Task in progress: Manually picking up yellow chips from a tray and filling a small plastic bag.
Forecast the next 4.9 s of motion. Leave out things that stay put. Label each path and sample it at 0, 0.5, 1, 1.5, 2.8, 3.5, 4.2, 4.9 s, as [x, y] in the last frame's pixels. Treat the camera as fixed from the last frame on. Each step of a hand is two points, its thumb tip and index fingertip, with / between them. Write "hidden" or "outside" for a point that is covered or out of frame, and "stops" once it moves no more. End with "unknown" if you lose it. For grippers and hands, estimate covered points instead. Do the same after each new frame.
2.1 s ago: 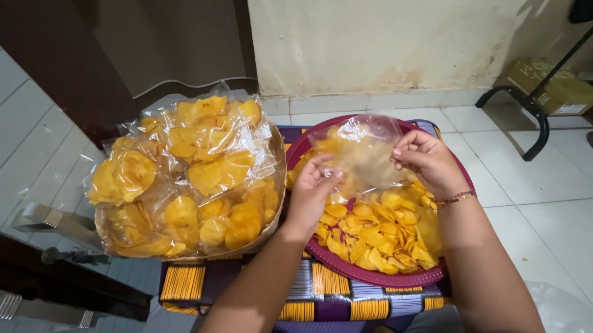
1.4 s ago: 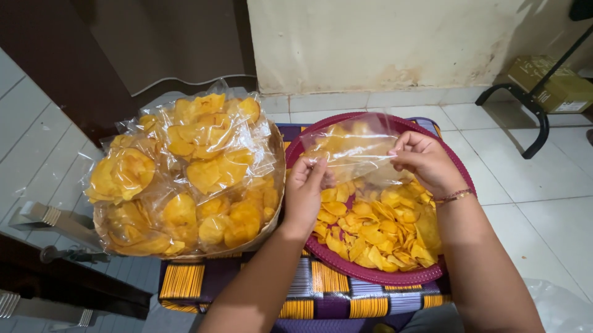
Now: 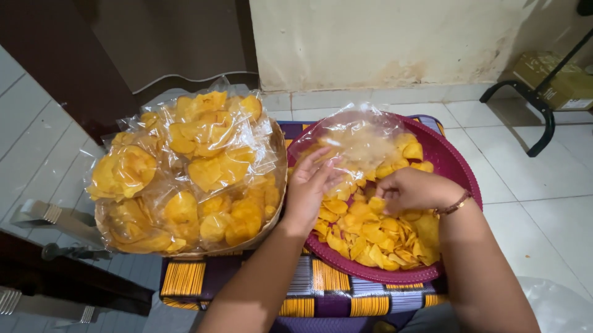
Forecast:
small clear plastic bag: [350, 153] [352, 151] [368, 170] [367, 174] [336, 150] [335, 151] [336, 150] [363, 174]
yellow chip: [378, 203] [409, 134] [381, 152] [381, 189] [333, 171] [333, 172] [333, 171] [352, 196]
small bunch of yellow chips: hidden hidden hidden hidden hidden hidden [373, 193] [410, 152]
left hand: [329, 161]/[327, 144] [332, 164]/[330, 147] [354, 188]/[352, 159] [354, 177]/[361, 160] [341, 177]/[327, 139] [339, 175]/[327, 139] [338, 176]/[326, 141] [353, 204]/[358, 162]
right hand: [386, 219]/[381, 206] [412, 147]/[417, 145] [389, 161]/[389, 156] [390, 159]/[388, 150] [378, 230]/[350, 207] [367, 235]/[349, 198] [373, 207]/[363, 192] [396, 159]/[397, 147]

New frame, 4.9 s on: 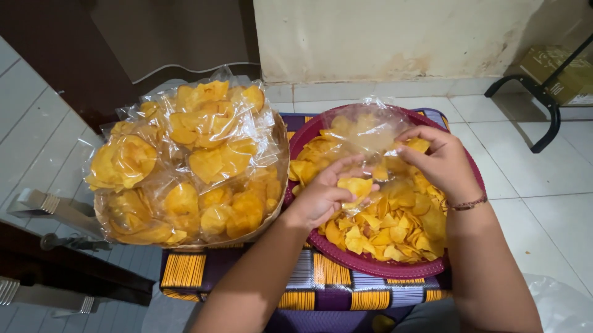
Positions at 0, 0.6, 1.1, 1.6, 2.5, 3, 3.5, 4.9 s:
small clear plastic bag: [366, 168] [369, 173] [355, 153] [355, 148] [351, 148] [373, 161] [366, 157] [366, 161]
small bunch of yellow chips: [414, 146] [378, 179] [354, 163] [354, 162] [348, 163] hidden hidden hidden
large round yellow chip: hidden hidden hidden hidden [408, 135] [381, 149] [363, 163] [353, 169]
left hand: [355, 198]/[361, 155] [355, 193]/[363, 159] [333, 151]/[343, 130] [331, 145]/[345, 130] [335, 160]/[345, 137] [360, 179]/[363, 159] [350, 168]/[361, 158] [335, 155]/[335, 149]
right hand: [400, 153]/[401, 140] [396, 148]/[396, 133] [371, 189]/[373, 176] [382, 176]/[378, 153] [433, 137]/[432, 130] [400, 151]/[404, 142] [414, 132]/[404, 118] [400, 144]/[396, 138]

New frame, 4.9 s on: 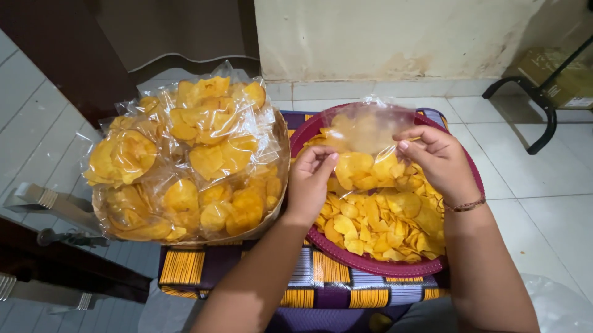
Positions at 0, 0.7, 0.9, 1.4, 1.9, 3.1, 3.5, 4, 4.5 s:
small clear plastic bag: [368, 162] [380, 167] [373, 148] [373, 176] [287, 141] [121, 192] stops
small clear plastic bag: hidden hidden hidden hidden hidden [366, 132] [358, 132] [356, 135] [380, 138]
large round yellow chip: [355, 169] [363, 169] [360, 152] [358, 180] [265, 136] hidden hidden hidden hidden
left hand: [338, 154]/[338, 149] [347, 173]/[349, 154] [347, 168]/[349, 162] [357, 177]/[357, 158] [307, 152]/[332, 146] [311, 150]/[326, 144] [314, 148]/[330, 143] [317, 146]/[333, 141] [324, 145]/[335, 135]
right hand: [403, 145]/[399, 139] [423, 154]/[414, 141] [413, 143]/[407, 149] [396, 166]/[388, 137] [309, 151]/[311, 130] [385, 128]/[399, 113] [382, 152]/[391, 138] [375, 154]/[379, 150] [416, 137]/[423, 136]

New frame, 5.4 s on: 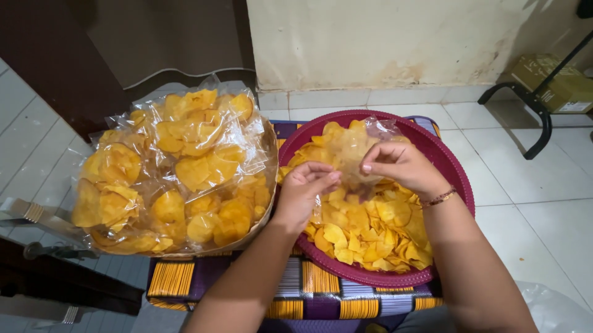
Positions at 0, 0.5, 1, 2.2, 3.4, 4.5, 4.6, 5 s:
small clear plastic bag: [350, 180] [360, 190] [359, 199] [355, 207] [347, 198] [356, 172] [348, 158] [332, 147]
left hand: [335, 174]/[329, 166] [332, 169]/[337, 179] [340, 174]/[337, 187] [333, 166]/[338, 184] [335, 169]/[331, 162] [343, 182]/[344, 150] [333, 174]/[329, 143] [324, 165]/[314, 135]
right hand: [365, 171]/[363, 169] [368, 162]/[375, 163] [369, 163]/[378, 164] [354, 185]/[344, 171] [344, 186]/[349, 181] [371, 180]/[345, 154] [383, 145]/[368, 145] [353, 223]/[343, 199]

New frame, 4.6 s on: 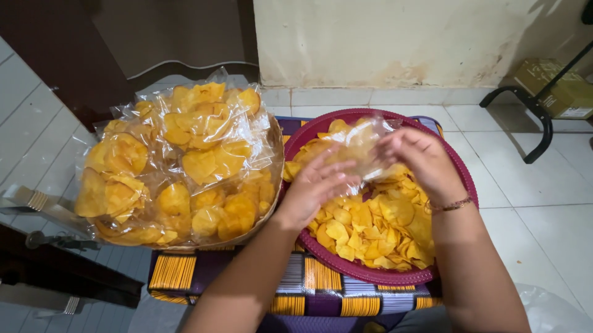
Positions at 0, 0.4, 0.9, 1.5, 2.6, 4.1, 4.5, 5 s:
small clear plastic bag: [357, 157] [340, 145] [351, 148] [356, 151] [326, 147] [356, 157] [332, 153] [321, 146]
few yellow chips: hidden hidden [390, 148] [358, 153] [324, 168] hidden hidden hidden
small bunch of yellow chips: hidden hidden hidden hidden [373, 176] [351, 154] [317, 158] [311, 155]
left hand: [341, 173]/[337, 142] [332, 163]/[322, 133] [333, 167]/[322, 135] [338, 171]/[334, 137] [325, 163]/[319, 135] [331, 158]/[338, 143] [326, 168]/[331, 138] [328, 162]/[326, 142]
right hand: [392, 145]/[376, 144] [359, 223]/[348, 199] [390, 154]/[397, 130] [400, 139]/[395, 131] [380, 193]/[376, 179] [395, 150]/[392, 148] [364, 235]/[353, 196] [369, 220]/[362, 205]

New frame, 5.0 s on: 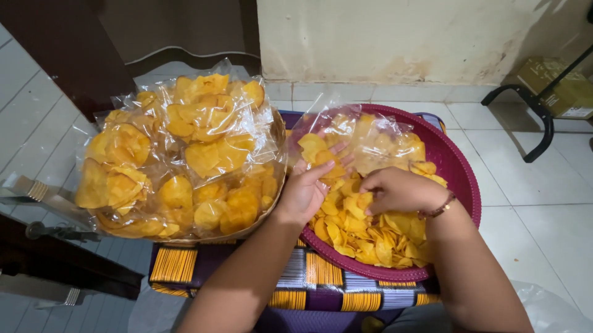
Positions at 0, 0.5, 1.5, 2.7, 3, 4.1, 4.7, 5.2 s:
small clear plastic bag: [326, 141] [350, 148] [362, 167] [369, 173] [377, 180] [358, 157] [306, 133] [175, 136]
small bunch of yellow chips: [315, 150] [329, 156] hidden hidden hidden hidden hidden hidden
small bunch of yellow chips: [364, 201] [426, 118] [371, 172] [378, 184] [392, 187] hidden hidden hidden
left hand: [332, 157]/[330, 137] [347, 171]/[345, 147] [353, 187]/[351, 164] [338, 158]/[349, 145] [344, 163]/[351, 150] [340, 163]/[337, 147] [309, 163]/[325, 147] [306, 144]/[319, 144]
right hand: [372, 216]/[365, 201] [417, 132]/[420, 126] [384, 152]/[374, 149] [397, 150]/[386, 146] [405, 148]/[396, 140] [389, 157]/[388, 155] [333, 126]/[337, 100] [202, 135]/[223, 68]

